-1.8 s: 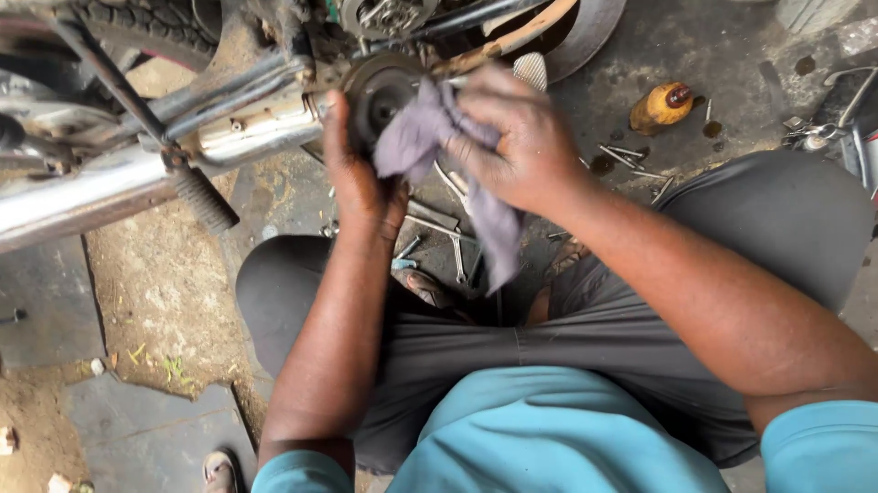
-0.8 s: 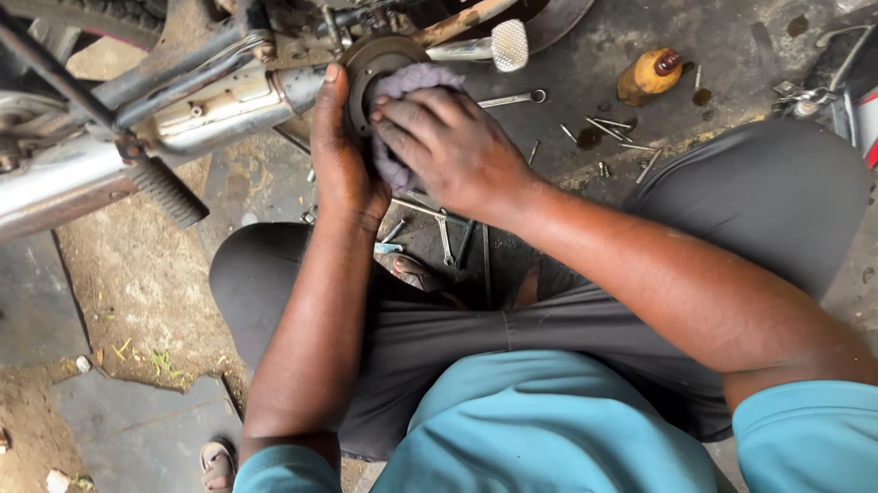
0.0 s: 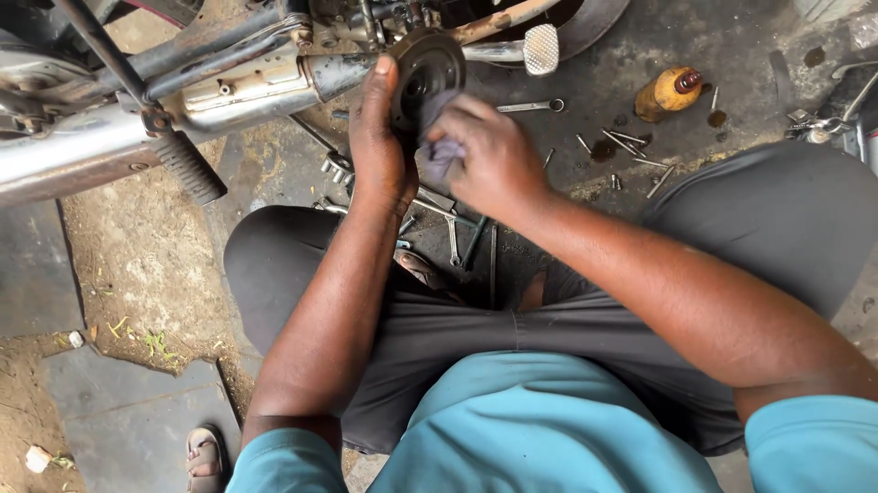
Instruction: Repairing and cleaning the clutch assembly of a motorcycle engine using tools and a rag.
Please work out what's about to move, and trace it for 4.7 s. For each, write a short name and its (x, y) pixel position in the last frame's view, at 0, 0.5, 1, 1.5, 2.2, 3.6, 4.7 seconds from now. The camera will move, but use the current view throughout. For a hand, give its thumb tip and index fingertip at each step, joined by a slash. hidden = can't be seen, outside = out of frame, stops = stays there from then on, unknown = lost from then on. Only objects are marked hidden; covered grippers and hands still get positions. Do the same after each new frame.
round metal clutch rotor: (427, 82) (433, 93) (404, 81) (411, 75) (463, 70) (439, 83) (417, 91)
purple rag: (439, 141) (499, 122) (494, 169) (461, 68) (464, 150) (494, 202) (475, 201)
left hand: (377, 69)/(405, 68) (374, 57)/(439, 54) (331, 55)/(403, 46) (373, 63)/(419, 56) (428, 68)/(455, 58) (376, 61)/(431, 53) (342, 73)/(404, 56)
right hand: (455, 151)/(436, 134) (487, 98)/(474, 51) (521, 152)/(495, 149) (433, 162)/(416, 104) (462, 147)/(460, 104) (496, 182)/(477, 158) (492, 192)/(456, 171)

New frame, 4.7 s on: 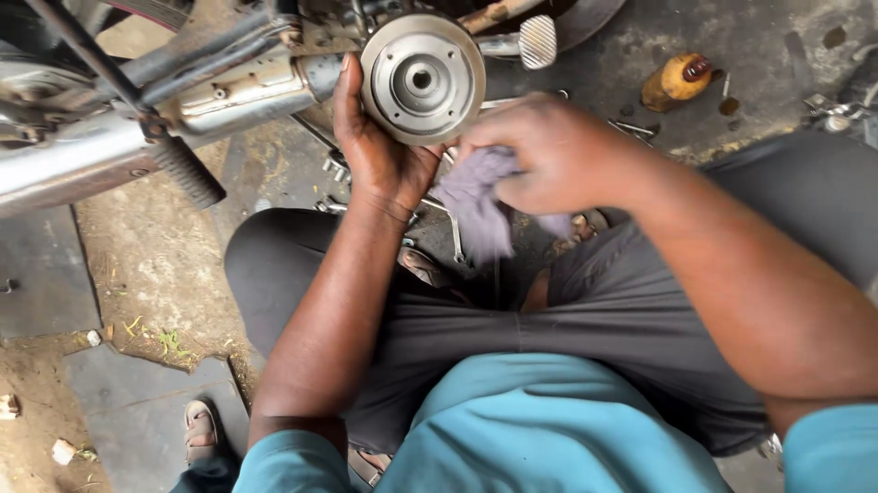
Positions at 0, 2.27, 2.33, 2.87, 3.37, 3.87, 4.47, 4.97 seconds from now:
round metal clutch rotor: (421, 79) (339, 85) (385, 67) (439, 22) (455, 17) (451, 14) (454, 14) (467, 19)
purple rag: (483, 194) (465, 93) stops
thin screwdriver with dark handle: hidden hidden hidden hidden outside outside (441, 9) (451, 12)
left hand: (342, 61)/(408, 42) (253, 72)/(296, 32) (296, 45)/(361, 7) outside outside outside outside outside
right hand: (500, 186)/(462, 164) (736, 251)/(747, 248) (768, 248)/(778, 242) (489, 52)/(492, 30) (470, 27)/(465, 6) (486, 29)/(468, 8) (499, 38)/(482, 21) (515, 30)/(500, 23)

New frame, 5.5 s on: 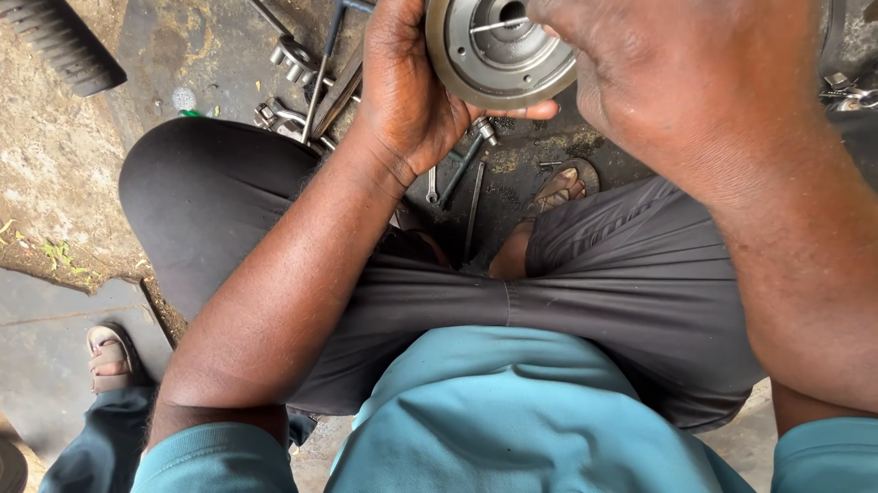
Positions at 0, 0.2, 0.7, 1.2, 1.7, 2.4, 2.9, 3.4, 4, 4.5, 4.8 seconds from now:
round metal clutch rotor: (505, 27) (504, 27) (497, 33) (493, 31) (487, 22) (492, 19) (479, 18) (479, 12) (470, 32) (437, 10) (455, 37)
purple rag: (525, 167) (525, 167) (525, 167) (525, 167) (525, 167) (525, 167) (525, 167) (525, 167) (524, 129) (523, 97) (478, 177)
thin screwdriver with dark handle: (505, 25) (511, 49) (498, 42) (499, 51) (494, 43) (564, 4) (532, 17) hidden hidden hidden hidden
left hand: outside outside outside outside outside outside outside outside outside outside (410, 15)/outside
right hand: (609, 70)/(571, 44) (618, 63)/(578, 40) (599, 53)/(565, 40) (586, 47)/(562, 46) (579, 44)/(545, 30) (594, 51)/(571, 44) (586, 33)/(572, 32) (555, 77)/(545, 77) (542, 87)/(543, 7) (518, 61)/(538, 36) (471, 172)/(464, 152)

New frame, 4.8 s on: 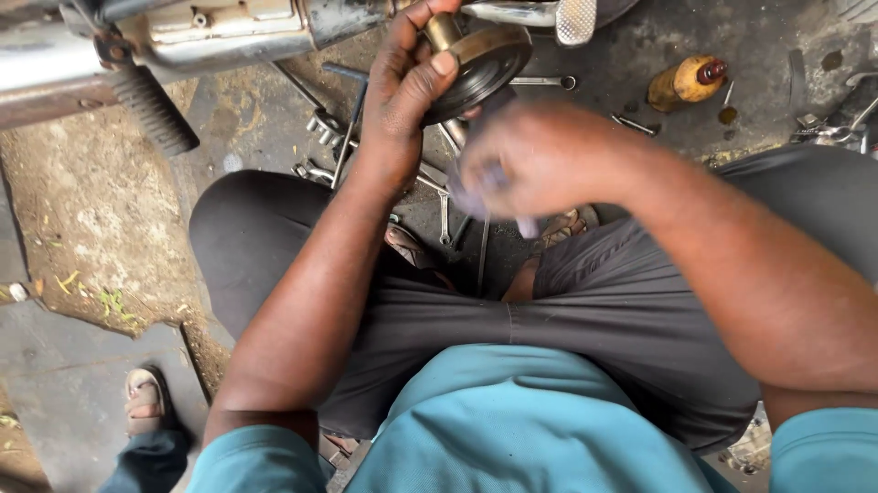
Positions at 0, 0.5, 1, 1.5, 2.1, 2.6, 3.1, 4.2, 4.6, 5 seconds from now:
round metal clutch rotor: (469, 71) (485, 24) (468, 11) (431, 56) (486, 128) (481, 117) (454, 116) (458, 87) (482, 86) (462, 75)
purple rag: (487, 192) (448, 120) (473, 36) (568, 162) (512, 44) (481, 24) (498, 12) outside outside outside
thin screwdriver with dark handle: hidden (462, 130) (471, 128) hidden hidden hidden (629, 21) (642, 79) (718, 40) (631, 89)
left hand: (432, 52)/(449, 5) (404, 26)/(455, 29) (399, 18)/(457, 33) (343, 13)/(439, 11) (408, 55)/(504, 80) (407, 52)/(497, 72) (372, 49)/(479, 68) (375, 40)/(472, 42) (402, 48)/(485, 43) (376, 41)/(472, 28)
right hand: (480, 190)/(474, 172) (441, 125)/(444, 78) (444, 94)/(426, 64) (532, 162)/(554, 132) (545, 15)/(511, 38) (516, 71)/(529, 60) outside (613, 24)/(604, 8) (623, 51)/(585, 39) (526, 99)/(529, 88)

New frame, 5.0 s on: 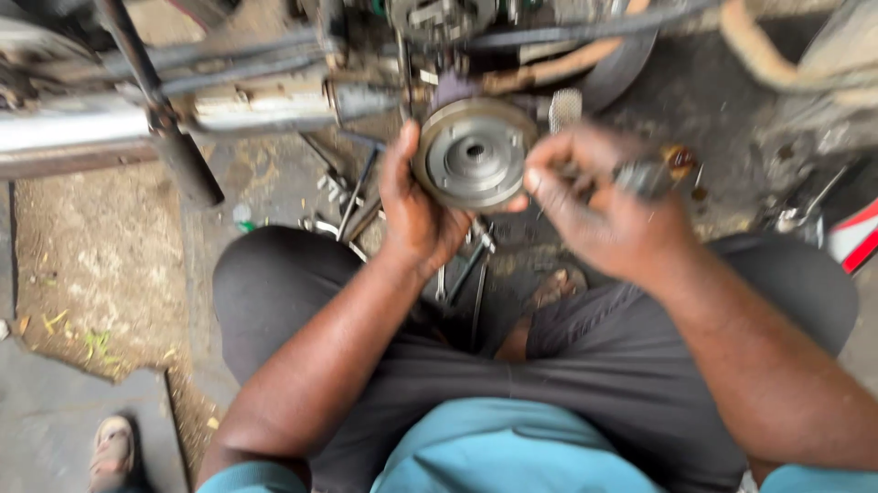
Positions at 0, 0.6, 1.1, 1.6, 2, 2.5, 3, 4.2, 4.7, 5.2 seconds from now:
round metal clutch rotor: (475, 153) (483, 163) (486, 166) (489, 166) (487, 167) (490, 167) (505, 202) (462, 150) (474, 156) (473, 153)
purple rag: (456, 89) (469, 99) (474, 103) (476, 105) (470, 106) (472, 108) (508, 136) (442, 82) (448, 92) (445, 88)
thin screwdriver with dark handle: (617, 178) (544, 232) (546, 231) (541, 233) (562, 217) (520, 224) (620, 149) (578, 240) (523, 236) (519, 240)
left hand: (404, 123)/(485, 116) (414, 142)/(474, 137) (424, 144)/(474, 137) (430, 146)/(477, 143) (430, 142)/(481, 140) (431, 145)/(484, 144) (459, 161)/(504, 153) (394, 116)/(469, 111) (407, 121)/(475, 125) (406, 117)/(474, 122)
right hand: (529, 180)/(531, 170) (505, 213)/(521, 207) (502, 209)/(524, 204) (502, 209)/(522, 207) (503, 188)/(520, 193) (489, 197)/(501, 188) (571, 138)/(586, 151) (518, 210)/(518, 204) (486, 216)/(480, 191) (481, 214)/(480, 195)

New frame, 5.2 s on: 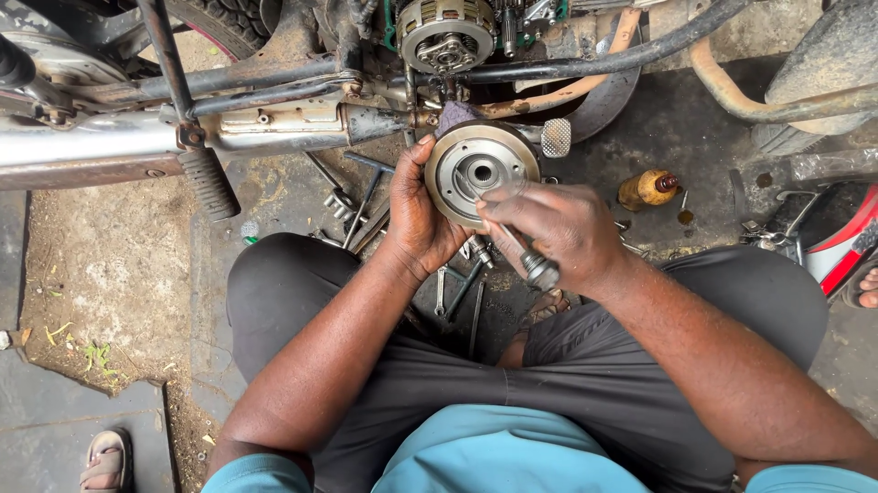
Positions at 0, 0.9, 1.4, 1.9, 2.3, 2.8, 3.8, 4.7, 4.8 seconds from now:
round metal clutch rotor: (481, 174) (476, 172) (475, 175) (478, 181) (479, 176) (486, 182) (480, 173) (488, 188) (487, 196)
purple rag: (458, 115) (445, 116) (442, 123) (446, 128) (440, 131) (457, 130) (443, 126) (469, 126) (472, 134)
thin screwdriver with dark handle: (524, 252) (566, 215) (558, 166) (543, 158) (543, 187) (564, 159) (557, 206) (555, 250) (529, 236)
left hand: (422, 139)/(483, 146) (425, 139)/(478, 141) (429, 144)/(480, 147) (437, 146)/(483, 153) (437, 145)/(483, 149) (441, 145)/(494, 154) (430, 142)/(485, 146) (445, 146)/(498, 162) (445, 150)/(496, 167)
right hand: (490, 228)/(489, 210) (521, 223)/(515, 211) (508, 182)/(516, 189) (502, 182)/(505, 185) (505, 177)/(523, 182) (503, 168)/(507, 171) (506, 174)/(526, 180) (526, 236)/(537, 217) (524, 217)/(528, 198)

